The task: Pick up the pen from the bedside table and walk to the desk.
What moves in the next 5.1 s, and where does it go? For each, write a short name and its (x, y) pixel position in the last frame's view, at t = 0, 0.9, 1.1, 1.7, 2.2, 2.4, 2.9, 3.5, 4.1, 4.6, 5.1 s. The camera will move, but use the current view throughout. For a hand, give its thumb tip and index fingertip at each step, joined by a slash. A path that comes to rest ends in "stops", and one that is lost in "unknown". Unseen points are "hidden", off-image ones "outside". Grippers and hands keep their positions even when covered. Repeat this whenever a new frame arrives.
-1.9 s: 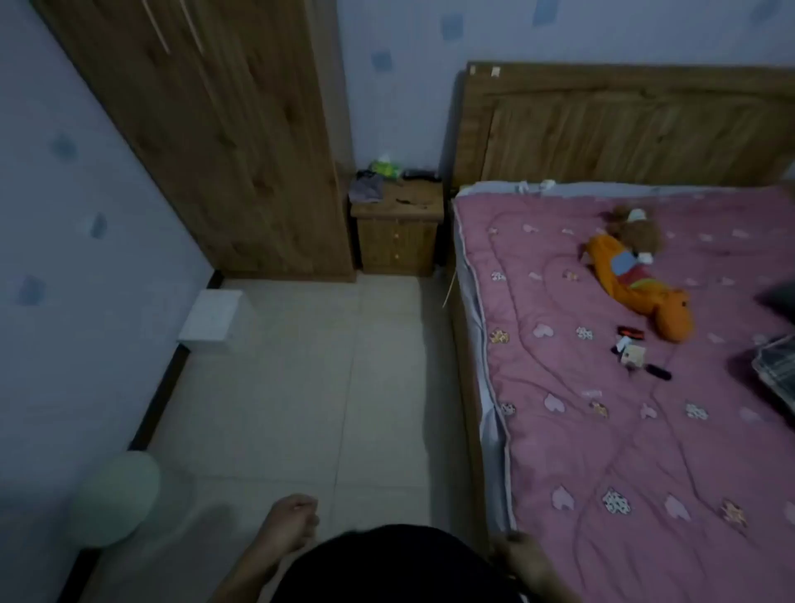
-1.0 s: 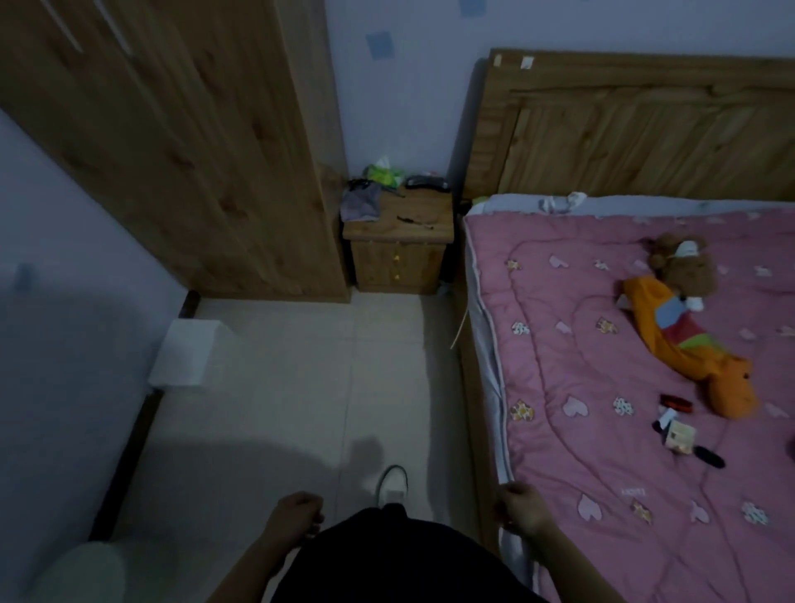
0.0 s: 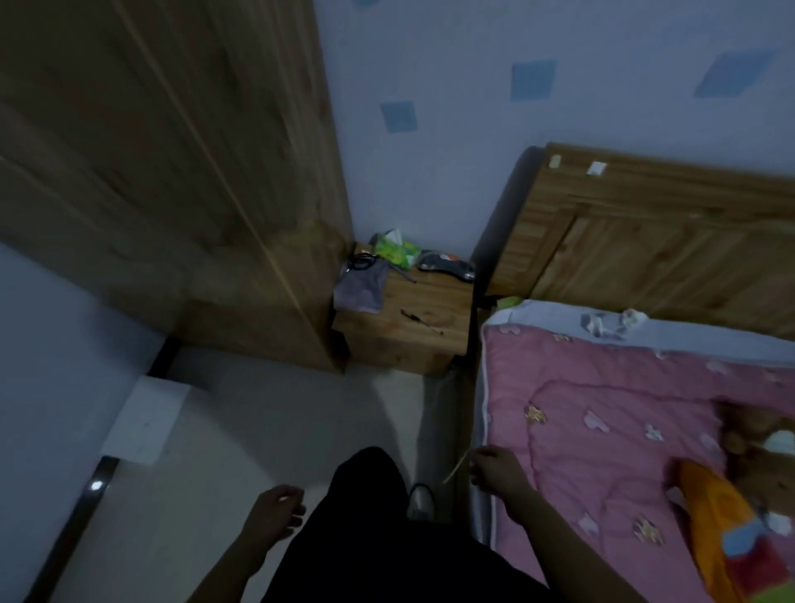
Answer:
black and clear pen: (421, 322) (421, 322) (421, 322) (424, 318) (472, 330) (508, 361) (501, 478) outside outside outside outside
black pen cap: (409, 316) (409, 316) (409, 316) (419, 311) (472, 322) (509, 349) (511, 471) outside outside outside outside
left hand: (298, 498)/(304, 503) (362, 342)/(366, 344) (368, 341)/(372, 342) (374, 336)/(379, 334) (380, 341)/(385, 345) (389, 338)/(394, 343) (402, 336)/(404, 342) (439, 474)/(432, 480) outside outside outside
right hand: (477, 465)/(471, 472) (437, 318)/(434, 324) (433, 324)/(432, 325) (428, 326)/(427, 325) (463, 329)/(459, 338) (493, 360)/(486, 381) (481, 468)/(473, 481) outside outside outside outside

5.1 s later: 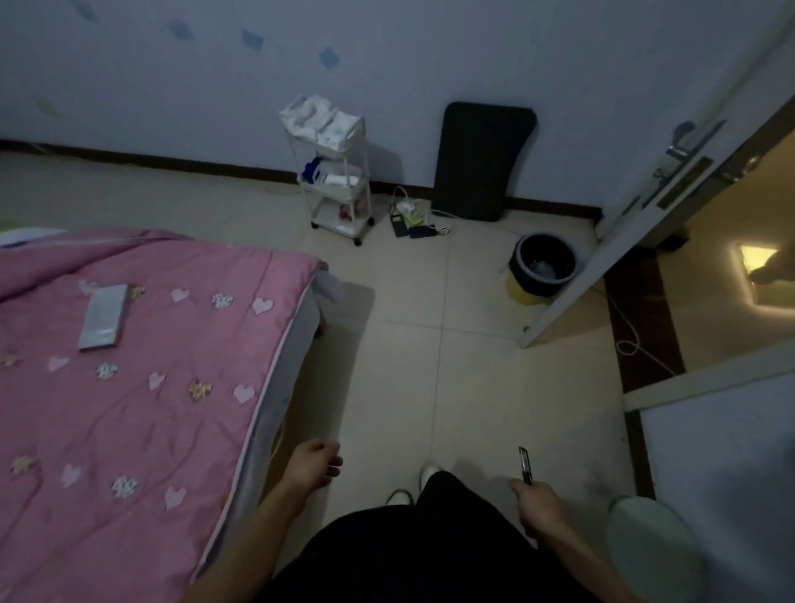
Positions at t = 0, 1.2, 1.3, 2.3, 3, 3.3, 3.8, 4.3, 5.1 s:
black and clear pen: (525, 470) (413, 166) (412, 154) (240, 70) (160, 68) (131, 72) outside outside outside
black pen cap: (524, 458) (409, 163) (409, 151) (234, 67) (154, 67) (126, 71) outside outside outside
left hand: (335, 447)/(340, 453) (306, 223)/(312, 221) (294, 198)/(300, 193) (235, 166)/(237, 158) (79, 123)/(79, 113) (37, 115)/(40, 110) outside outside outside
right hand: (512, 488)/(518, 503) (412, 182)/(418, 179) (413, 172)/(418, 167) (249, 86)/(254, 81) (173, 82)/(172, 75) (135, 78)/(149, 85) outside outside outside

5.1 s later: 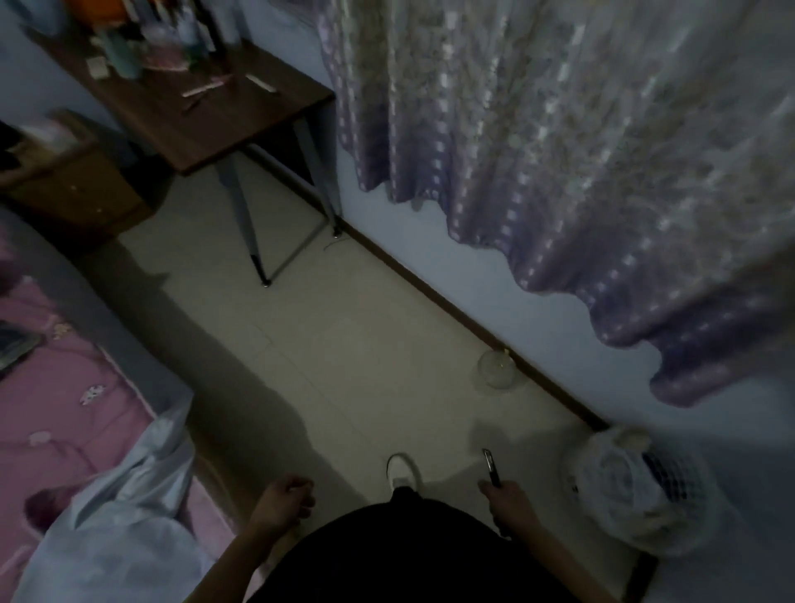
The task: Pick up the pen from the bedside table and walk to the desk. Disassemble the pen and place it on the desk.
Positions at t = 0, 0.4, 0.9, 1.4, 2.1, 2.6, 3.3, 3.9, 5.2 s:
black and clear pen: (492, 471) (422, 316) (394, 231) (355, 164) (248, 93) (185, 61) (193, 94) (190, 87) (193, 112)
black pen cap: (488, 459) (418, 309) (390, 227) (351, 161) (242, 89) (182, 57) (200, 93) hidden (235, 117)
left hand: (305, 491)/(313, 494) (279, 423)/(289, 422) (258, 259)/(263, 258) (245, 196)/(249, 197) (198, 151)/(204, 152) (190, 68)/(197, 66) (185, 87)/(193, 103) (185, 85)/(193, 99) (191, 104)/(199, 115)
right hand: (480, 490)/(492, 504) (415, 331)/(418, 340) (389, 247)/(396, 244) (354, 177)/(355, 175) (246, 100)/(248, 102) (189, 67)/(177, 71) (185, 80)/(202, 101) (210, 86)/(209, 91) (232, 116)/(234, 118)

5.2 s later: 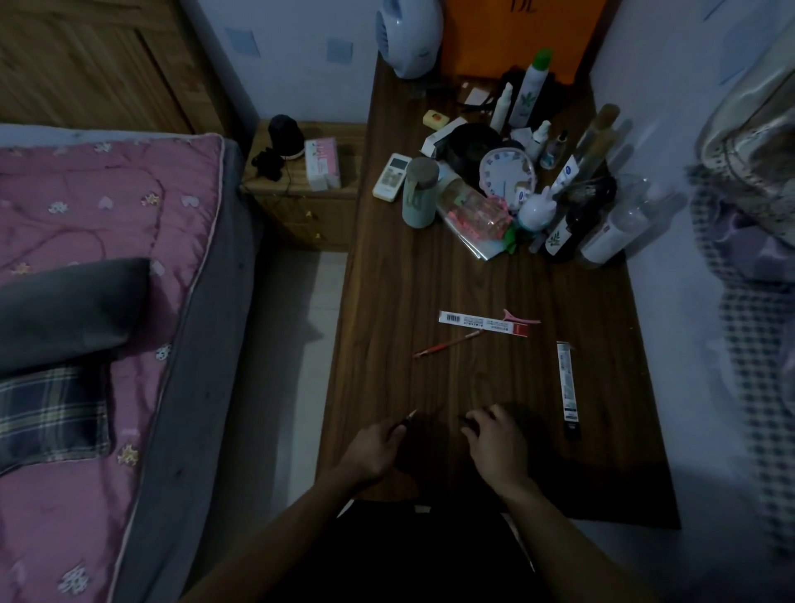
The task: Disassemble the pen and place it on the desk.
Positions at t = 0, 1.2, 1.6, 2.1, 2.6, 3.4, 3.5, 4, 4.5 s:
left hand: (405, 422)/(410, 418) (417, 418)/(422, 444) (408, 412)/(416, 439) (406, 416)/(408, 442) (412, 423)/(408, 446) (411, 416)/(409, 433) (412, 417)/(412, 434) (409, 424)/(405, 445) (409, 423)/(396, 452)
right hand: (464, 425)/(468, 415) (419, 410)/(418, 412) (418, 402)/(415, 394) (408, 405)/(409, 406) (413, 410)/(415, 409) (408, 411)/(410, 411) (410, 412)/(412, 408) (429, 408)/(424, 402) (452, 386)/(453, 375)

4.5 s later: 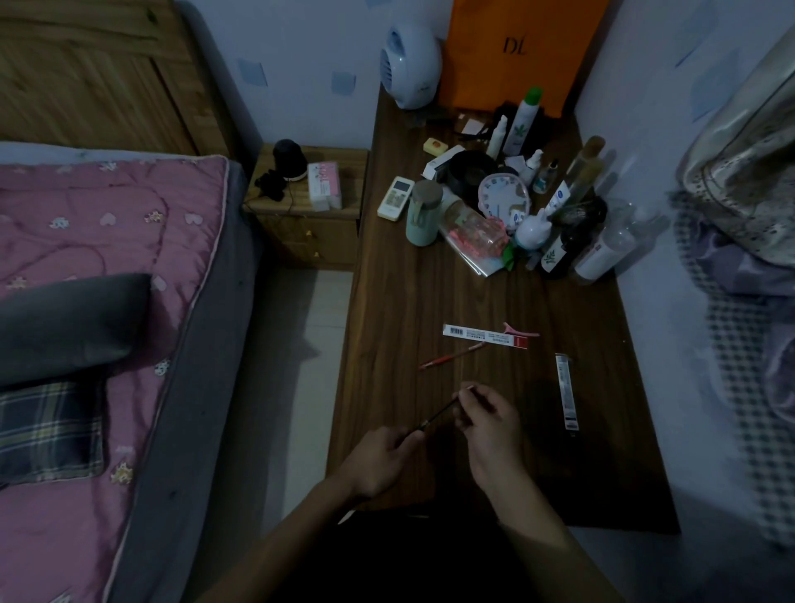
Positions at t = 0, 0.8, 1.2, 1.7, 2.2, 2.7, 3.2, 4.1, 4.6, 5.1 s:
black and clear pen: (416, 430) (417, 435) (414, 435) (408, 435) (411, 438) (428, 435) (419, 441) (462, 434) (451, 453) (443, 444)
thin clear ink cartridge: (445, 408) (439, 415) (434, 415) (421, 421) (419, 425) (437, 419) hidden hidden hidden (506, 477)
left hand: (422, 429)/(409, 458) (420, 427)/(429, 447) (415, 430)/(420, 446) (406, 435)/(400, 453) (409, 440)/(409, 458) (419, 433)/(413, 452) (417, 437)/(411, 455) (447, 428)/(455, 447) (438, 433)/(437, 439) (433, 427)/(421, 421)
right hand: (462, 393)/(462, 382) (441, 409)/(438, 402) (454, 411)/(450, 401) (468, 452)/(466, 449) (463, 457)/(464, 449) (438, 423)/(436, 421) (433, 418)/(423, 421) (534, 391)/(515, 396) (506, 418)/(506, 421) (491, 426)/(500, 430)

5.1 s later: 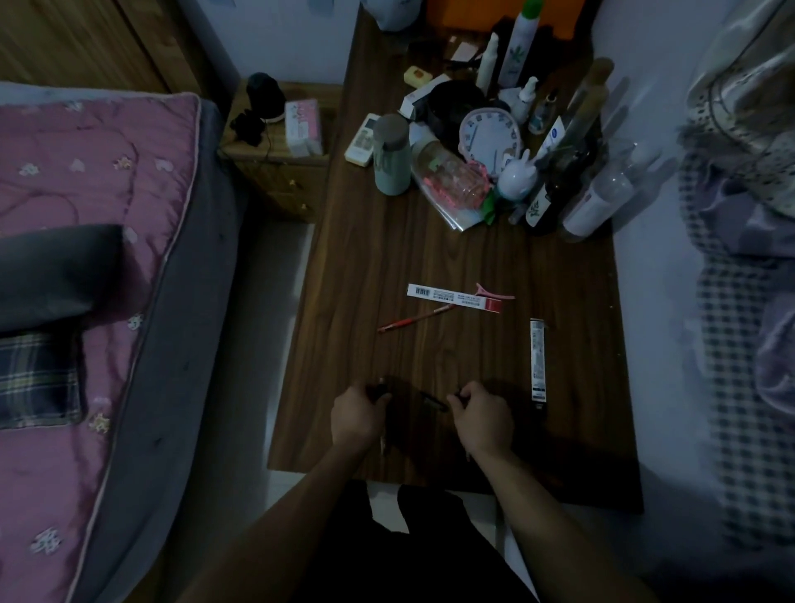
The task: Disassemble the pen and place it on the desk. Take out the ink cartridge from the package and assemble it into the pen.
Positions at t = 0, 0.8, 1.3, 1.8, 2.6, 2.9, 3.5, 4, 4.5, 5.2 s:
black and clear pen: (383, 414) (389, 403) (399, 411) (403, 423) stops
black and white ink cartridge package: (538, 364) (537, 355) (545, 366) (459, 408) (458, 406) (460, 410) (444, 435) (435, 427) (421, 388) (414, 386)
left hand: (386, 393)/(376, 386) (384, 401)/(376, 408) (408, 429)/(406, 427) (455, 392)/(461, 393) (465, 415)/(477, 430) (465, 426)/(472, 437) (445, 463)/(445, 433) (446, 431)/(438, 421) (435, 368)/(436, 380) (415, 366)/(423, 376)
right hand: (451, 394)/(461, 398) (518, 391)/(526, 392) (533, 398)/(536, 405) (459, 465)/(457, 453) (458, 397)/(452, 369) (484, 377)/(479, 378) (470, 422)/(470, 422) (453, 441)/(463, 433) (449, 433)/(445, 417) (455, 426)/(448, 420)

